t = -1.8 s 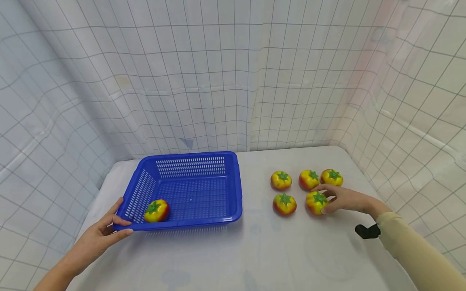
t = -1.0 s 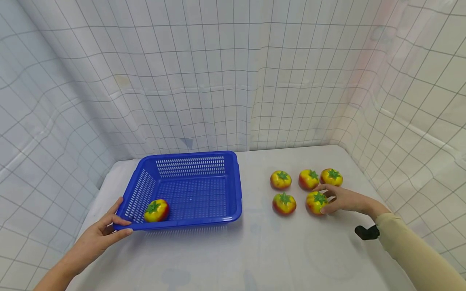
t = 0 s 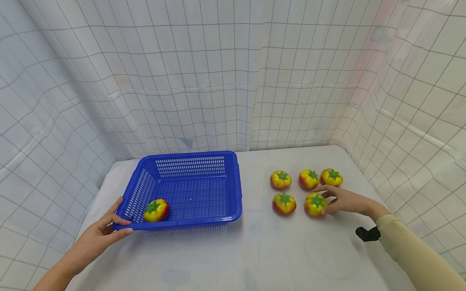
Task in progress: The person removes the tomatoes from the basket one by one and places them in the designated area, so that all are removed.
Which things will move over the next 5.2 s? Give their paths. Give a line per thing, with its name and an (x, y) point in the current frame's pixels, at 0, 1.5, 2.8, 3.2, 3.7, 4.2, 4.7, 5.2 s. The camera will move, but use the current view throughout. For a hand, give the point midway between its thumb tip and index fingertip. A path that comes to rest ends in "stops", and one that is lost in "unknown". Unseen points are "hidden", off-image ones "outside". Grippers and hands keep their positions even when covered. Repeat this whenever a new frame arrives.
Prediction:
right hand: (311, 201) (288, 175) (186, 187) (171, 192) (156, 199) (152, 202) (148, 207) (147, 209)

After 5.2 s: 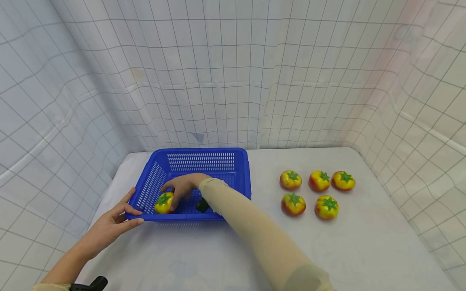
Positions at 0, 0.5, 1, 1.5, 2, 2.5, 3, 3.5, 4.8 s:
yellow-red tomato: (166, 203) (166, 203) (166, 203) (167, 202) (170, 198) (175, 192) (184, 185) (204, 177) (252, 173)
right hand: (158, 201) (158, 201) (158, 202) (159, 201) (163, 198) (169, 192) (177, 185) (198, 177) (245, 172)

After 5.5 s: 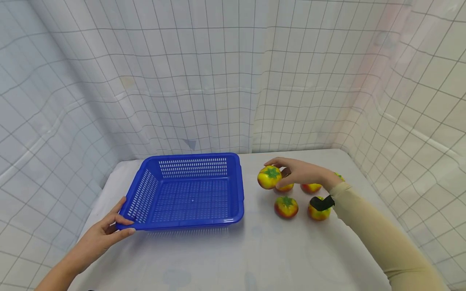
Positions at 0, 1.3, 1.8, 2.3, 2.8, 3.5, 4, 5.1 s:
yellow-red tomato: (269, 177) (316, 186) (333, 189) (345, 194) (349, 201) (348, 204) stops
right hand: (263, 176) (309, 185) (327, 188) (341, 193) (344, 198) (342, 203) stops

